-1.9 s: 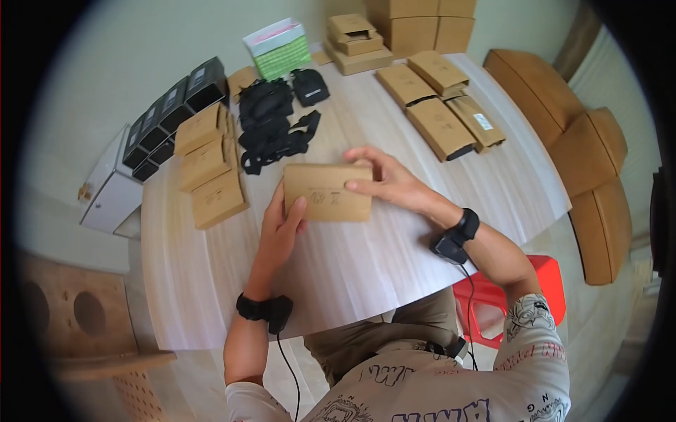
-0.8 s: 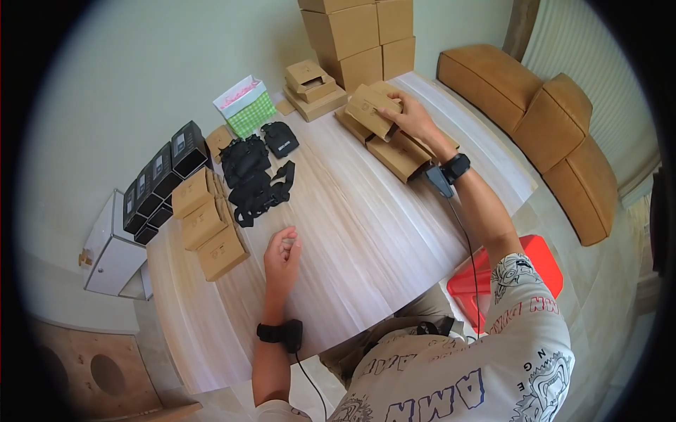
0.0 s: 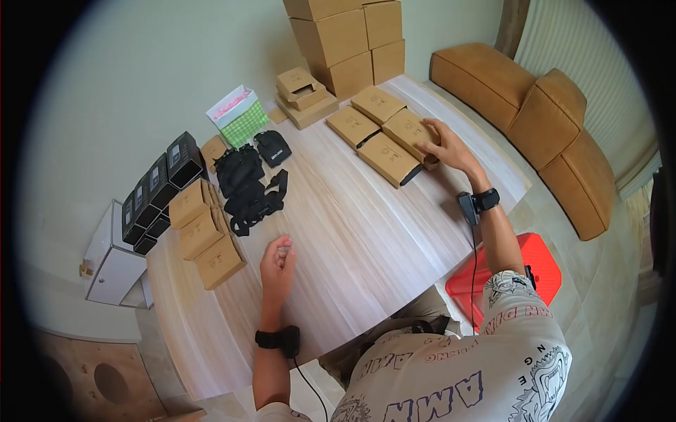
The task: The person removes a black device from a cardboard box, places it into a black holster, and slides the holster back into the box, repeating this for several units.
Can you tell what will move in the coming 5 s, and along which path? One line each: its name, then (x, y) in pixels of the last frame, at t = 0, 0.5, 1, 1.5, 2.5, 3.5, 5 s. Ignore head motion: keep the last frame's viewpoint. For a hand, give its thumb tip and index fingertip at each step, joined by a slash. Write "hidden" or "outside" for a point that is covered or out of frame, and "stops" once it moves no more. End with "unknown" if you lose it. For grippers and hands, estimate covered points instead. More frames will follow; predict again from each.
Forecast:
brown cardboard box: (219, 263) (222, 256) (230, 271) (245, 274) (252, 261) stops
black strap harness: (260, 207) (260, 207) (256, 219) (303, 230) (313, 212) (313, 220) (335, 221)
flat black padded band: (244, 195) (244, 195) (244, 195) (262, 210) (257, 192) (253, 197) (253, 197)
left hand: (293, 251)/(288, 237) (229, 251)/(211, 239) (246, 282)/(212, 262) (260, 292)/(229, 260) (251, 204)/(243, 192) (274, 271)/(251, 239) (332, 239)/(312, 204)
right hand: (420, 143)/(424, 123) (333, 219)/(328, 206) (269, 220)/(264, 197) (324, 236)/(309, 222) (331, 220)/(319, 200) (318, 235)/(305, 198) (338, 214)/(322, 207)

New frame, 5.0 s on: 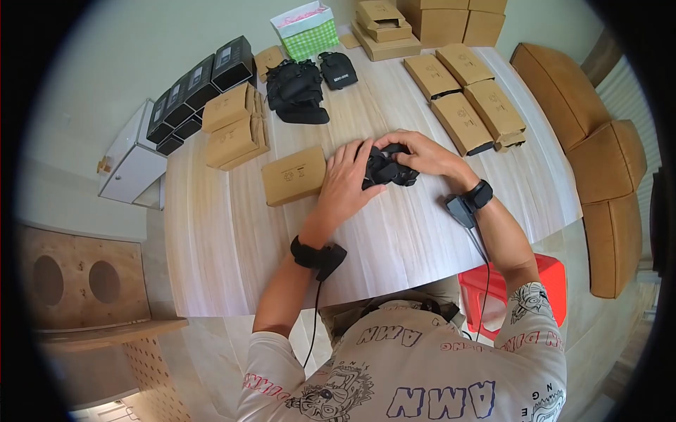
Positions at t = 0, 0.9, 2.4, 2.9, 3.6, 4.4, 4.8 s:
brown cardboard box: (295, 175) (295, 175) (296, 176) (318, 167) (329, 169) (333, 174) (333, 175)
black strap harness: (388, 167) (376, 161) (365, 155) (365, 153) (369, 163) (377, 168) (378, 168)
left hand: (378, 185)/(369, 140) (365, 177)/(359, 151) (307, 199)/(293, 151) (327, 193)/(305, 147) (332, 196)/(317, 150) (342, 202)/(326, 153) unknown
right hand: (393, 160)/(378, 146) (384, 175)/(372, 147) (381, 163)/(373, 146) (378, 161)/(376, 148) (366, 161)/(369, 157) (375, 162)/(372, 149) (375, 171)/(370, 152)

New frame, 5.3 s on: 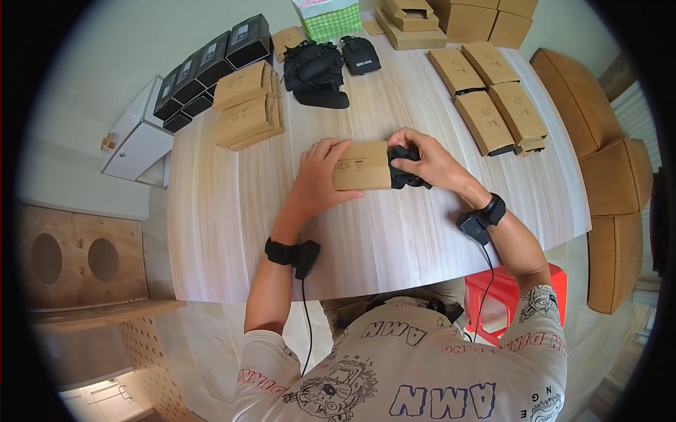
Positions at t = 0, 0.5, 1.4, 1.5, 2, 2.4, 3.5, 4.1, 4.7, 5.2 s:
brown cardboard box: (356, 166) (357, 165) (358, 163) (358, 162) (364, 163) (351, 153) (357, 142) (349, 146) (363, 139) (363, 144)
black strap harness: (406, 167) (403, 168) (398, 159) (398, 158) (406, 178) (389, 152) (396, 131) hidden hidden hidden
right hand: (396, 166)/(392, 150) (408, 183)/(402, 160) (398, 162)/(396, 145) (399, 158)/(395, 145) (388, 164)/(385, 161) (397, 155)/(394, 145) (388, 153)/(389, 124) (385, 153)/(383, 154) (394, 138)/(391, 120) (391, 140)/(384, 135)

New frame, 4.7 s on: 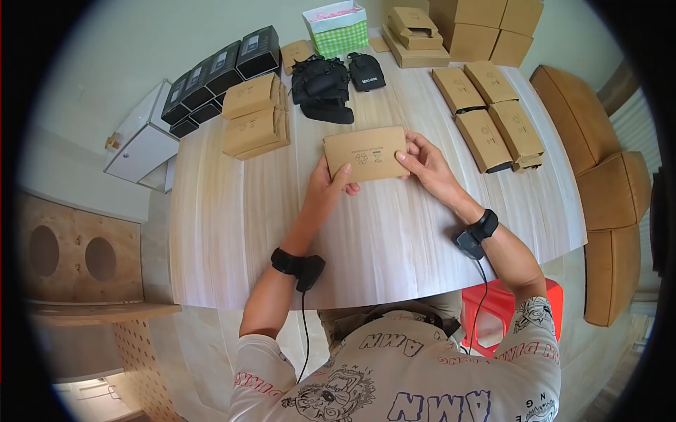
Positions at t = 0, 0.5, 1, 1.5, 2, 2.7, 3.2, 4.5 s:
brown cardboard box: (367, 154) (366, 159) (362, 169) (391, 143) (463, 78) (461, 84) stops
brown cardboard box: (249, 132) (249, 132) (249, 132) (249, 132) (249, 132) (249, 132) (253, 130) (333, 173)
left hand: (346, 163)/(350, 156) (344, 162)/(337, 139) (339, 161)/(335, 139) (338, 159)/(340, 148) (344, 166)/(344, 152) (346, 168)/(345, 154) (260, 145)/(234, 116) (340, 201)/(321, 152)
right hand: (396, 154)/(394, 136) (393, 156)/(387, 151) (389, 169)/(388, 155) (409, 150)/(410, 133) (474, 79)/(485, 73) (395, 153)/(392, 147) (399, 139)/(395, 140) (337, 118)/(340, 94)

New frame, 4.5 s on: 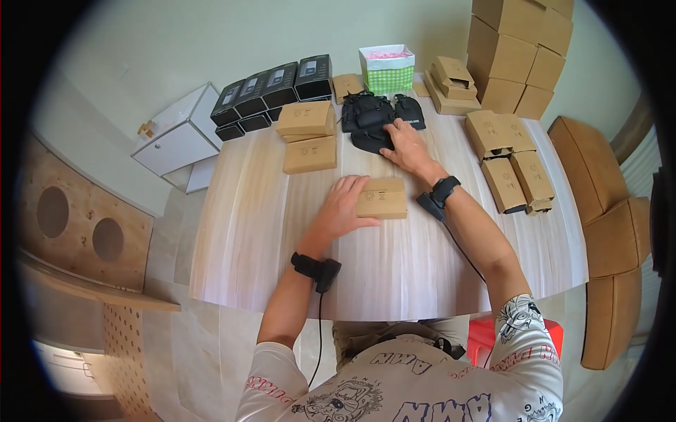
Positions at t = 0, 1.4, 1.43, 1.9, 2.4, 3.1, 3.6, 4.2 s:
brown cardboard box: (376, 198) (396, 201) (396, 201) (396, 203) (399, 205) (404, 202) (413, 201) (510, 180)
flat black padded band: (373, 142) (426, 199) (426, 199) (424, 200) hidden hidden hidden hidden
right hand: (383, 151)/(388, 130) (431, 188)/(424, 186) (432, 188)/(425, 186) (426, 191)/(422, 192) (421, 197)/(422, 183) (420, 206)/(423, 191) (415, 228)/(419, 189) (507, 195)/(524, 171)

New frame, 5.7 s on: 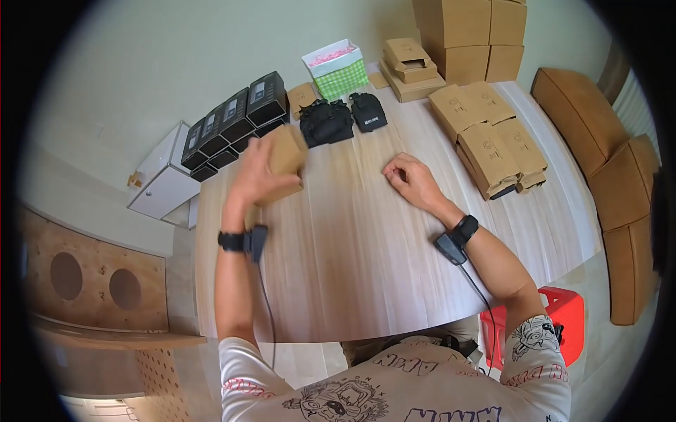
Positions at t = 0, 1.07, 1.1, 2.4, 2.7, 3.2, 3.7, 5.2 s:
brown cardboard box: (280, 152) (336, 249) stops
black pouch with white logo: (368, 112) (387, 213) (386, 224) (387, 189) (386, 186) (368, 226) (380, 230) (399, 219)
left hand: (295, 182)/(278, 135) (376, 248)/(341, 182) (377, 253)/(347, 187) (356, 216)/(346, 190) (360, 220)/(355, 195) (361, 223)/(363, 201) (370, 225)/(369, 200) (385, 242)/(392, 239)
right hand: (392, 175)/(390, 173) (402, 207)/(391, 203) (401, 214)/(388, 210) (409, 187)/(399, 170) (406, 189)/(399, 169) (386, 235)/(375, 217) (383, 236)/(377, 226) (408, 222)/(386, 209)

